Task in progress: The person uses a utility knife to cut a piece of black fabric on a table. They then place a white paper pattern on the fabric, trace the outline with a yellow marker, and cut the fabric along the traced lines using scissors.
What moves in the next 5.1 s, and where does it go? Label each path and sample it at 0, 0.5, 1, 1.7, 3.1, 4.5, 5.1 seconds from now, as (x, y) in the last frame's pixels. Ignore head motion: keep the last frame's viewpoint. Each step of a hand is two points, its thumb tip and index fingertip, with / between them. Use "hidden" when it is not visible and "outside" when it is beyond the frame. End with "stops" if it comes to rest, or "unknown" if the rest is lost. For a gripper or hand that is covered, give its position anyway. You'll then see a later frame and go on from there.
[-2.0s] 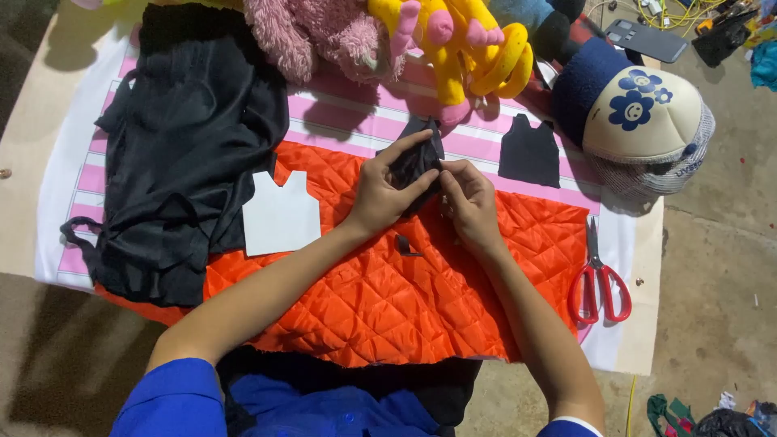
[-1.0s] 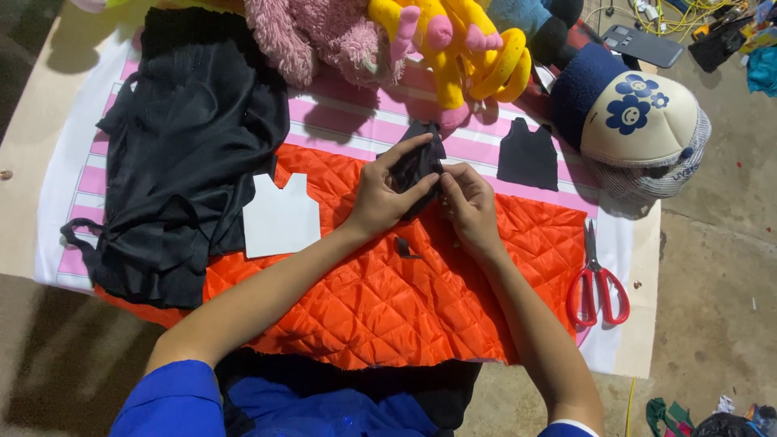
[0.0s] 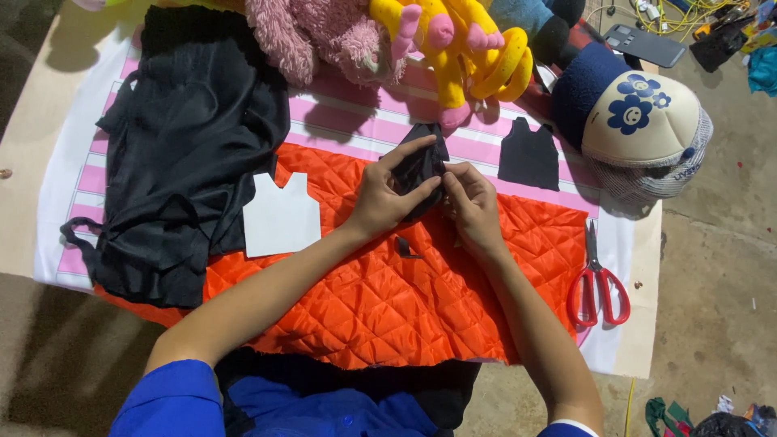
small black fabric piece: (418, 169) (419, 169) (420, 170) (421, 170) (417, 175) (407, 181) (408, 175)
small metal thread snips: (443, 172) (443, 175) (444, 177) (447, 179) (446, 180) (442, 185) (441, 188)
left hand: (438, 184)/(435, 138) (440, 187)/(435, 140) (442, 189)/(437, 140) (443, 191)/(437, 137) (425, 159)/(414, 125) (428, 162)/(423, 132) (428, 188)/(433, 152)
right hand: (446, 176)/(437, 172) (448, 177)/(439, 176) (446, 175)/(435, 176) (449, 174)/(437, 177) (450, 175)/(439, 173) (445, 175)/(433, 182) (442, 178)/(431, 193)

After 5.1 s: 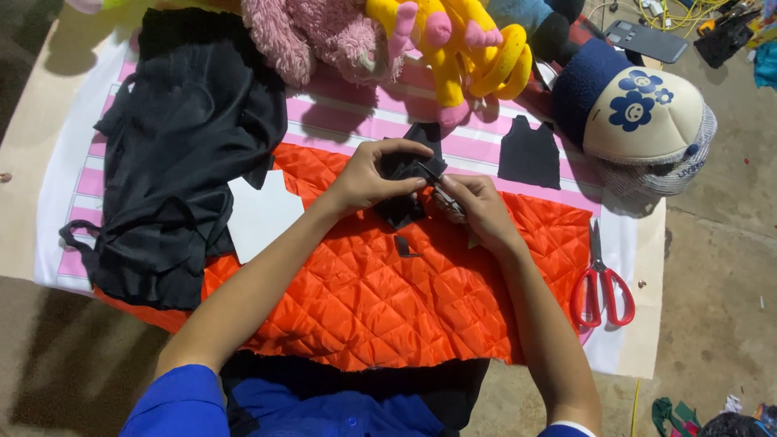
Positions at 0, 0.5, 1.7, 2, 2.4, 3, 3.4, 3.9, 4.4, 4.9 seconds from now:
small metal thread snips: (439, 188) (437, 182) (436, 179) (436, 180) (434, 179) (436, 178) (436, 178) (434, 177) (435, 173) (439, 171)
left hand: (426, 188)/(431, 152) (426, 183)/(430, 145) (424, 181)/(428, 140) (426, 182)/(428, 140) (426, 184)/(429, 143) (422, 180)/(425, 138) (422, 182)/(426, 139) (425, 187)/(432, 143) (427, 182)/(432, 138) (423, 165)/(427, 125)
right hand: (441, 177)/(429, 193) (443, 178)/(449, 212) (442, 178)/(444, 209) (441, 178)/(445, 208) (441, 182)/(423, 179) (442, 181)/(425, 180) (442, 182)/(426, 180) (440, 181)/(422, 181) (441, 176)/(425, 173) (443, 172)/(428, 182)

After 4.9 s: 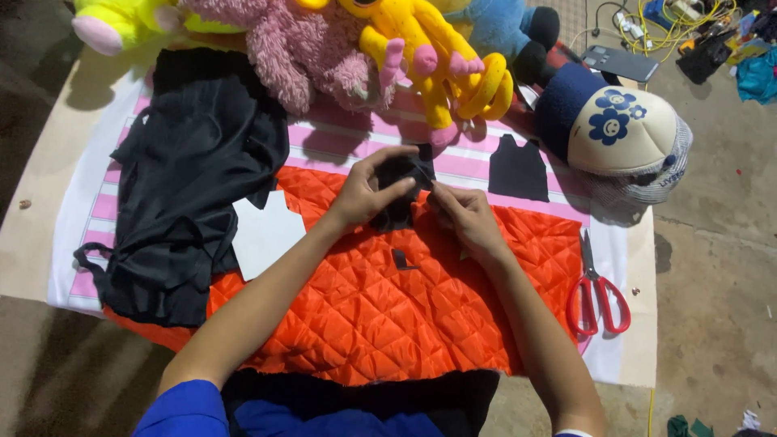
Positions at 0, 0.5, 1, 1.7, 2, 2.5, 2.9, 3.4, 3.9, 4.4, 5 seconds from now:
small black fabric piece: (398, 189) (400, 191) (398, 191) (394, 198) (393, 201) stops
small metal thread snips: (431, 187) (434, 188) (437, 195) (433, 209) (429, 210) (426, 210) stops
left hand: (416, 182)/(418, 146) (411, 176)/(414, 156) (408, 172)/(404, 148) (409, 209)/(417, 180) (407, 213)/(418, 183) (402, 217)/(418, 185) (402, 217)/(419, 186) (403, 218)/(419, 187) (401, 222)/(420, 189) stops
right hand: (435, 188)/(421, 197) (437, 186)/(422, 191) (440, 185)/(433, 206) (433, 206)/(431, 229) (431, 210)/(429, 231) (429, 212)/(419, 228) stops

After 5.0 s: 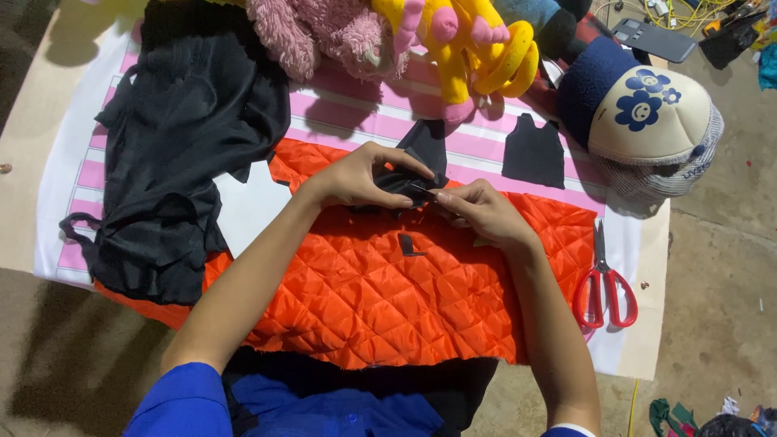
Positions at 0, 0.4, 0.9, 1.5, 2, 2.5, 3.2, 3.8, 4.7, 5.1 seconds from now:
small black fabric piece: (399, 187) (399, 188) (399, 187) (399, 188) (398, 189) (398, 189) (398, 190) (393, 180) (409, 173) (409, 173)
left hand: (410, 209)/(433, 174) (409, 210)/(434, 173) (408, 209)/(433, 174) (407, 210)/(433, 172) (403, 212)/(431, 174) (405, 213)/(433, 175) (406, 212)/(434, 173) (409, 168)/(424, 126) (410, 188)/(428, 137) (409, 190)/(428, 137)
right hand: (441, 198)/(425, 214) (439, 201)/(421, 206) (442, 200)/(425, 213) (443, 199)/(426, 211) (441, 203)/(420, 205) (441, 205)/(423, 207) (440, 205)/(421, 201) (446, 185)/(454, 214) (443, 194)/(424, 190) (444, 195)/(425, 187)

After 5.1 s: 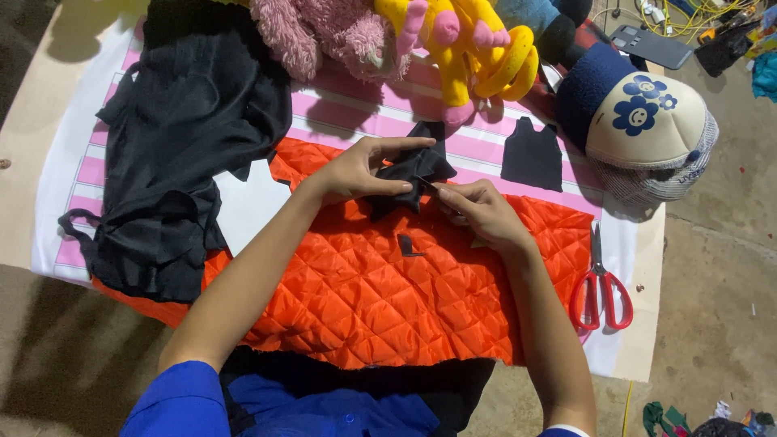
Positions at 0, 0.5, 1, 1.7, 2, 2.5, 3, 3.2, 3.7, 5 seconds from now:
small metal thread snips: (435, 187) (436, 184) (439, 183) (440, 182) (439, 182) (439, 183) (447, 182) (455, 183) (458, 172) (437, 174)
left hand: (410, 191)/(429, 138) (412, 188)/(430, 132) (415, 182)/(429, 126) (412, 169)/(421, 116) (416, 174)/(428, 123) (415, 175)/(427, 122) (409, 151)/(417, 111) (411, 151)/(418, 106) (425, 183)/(423, 115) (422, 165)/(422, 122)
right hand: (444, 196)/(426, 188) (445, 192)/(428, 184) (445, 188)/(427, 179) (446, 185)/(428, 184) (443, 188)/(427, 184) (444, 189)/(428, 185) (449, 178)/(433, 186) (457, 171)/(438, 174) (439, 184)/(436, 173) (448, 177)/(430, 193)

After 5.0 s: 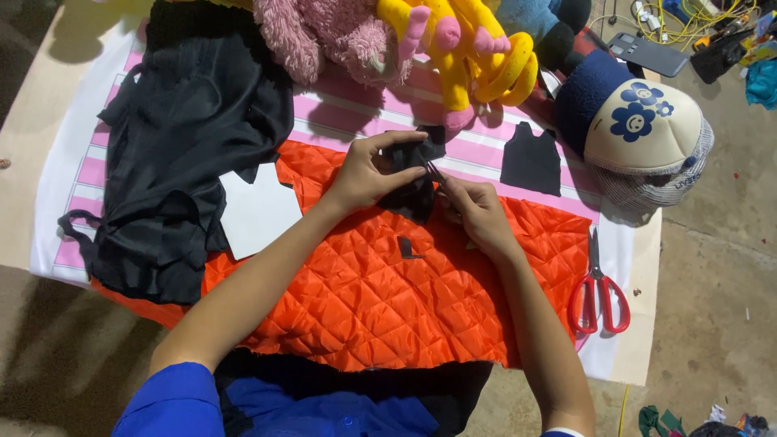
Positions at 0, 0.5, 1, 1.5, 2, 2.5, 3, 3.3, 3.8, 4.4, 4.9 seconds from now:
left hand: (423, 169)/(424, 126) (429, 178)/(431, 137) (429, 178)/(431, 137) (429, 179)/(431, 136) (429, 178)/(431, 135) (431, 182)/(434, 138) (432, 184)/(437, 138) (433, 185)/(437, 139) (432, 177)/(437, 134) (422, 159)/(421, 126) (416, 158)/(421, 137)
right hand: (449, 180)/(431, 196) (445, 181)/(432, 202) (444, 180)/(428, 196) (443, 181)/(425, 185) (442, 181)/(425, 191) (441, 178)/(428, 197) (444, 180)/(431, 199) (445, 179)/(429, 190) (450, 177)/(433, 186) (456, 172)/(449, 203) (451, 171)/(453, 207)

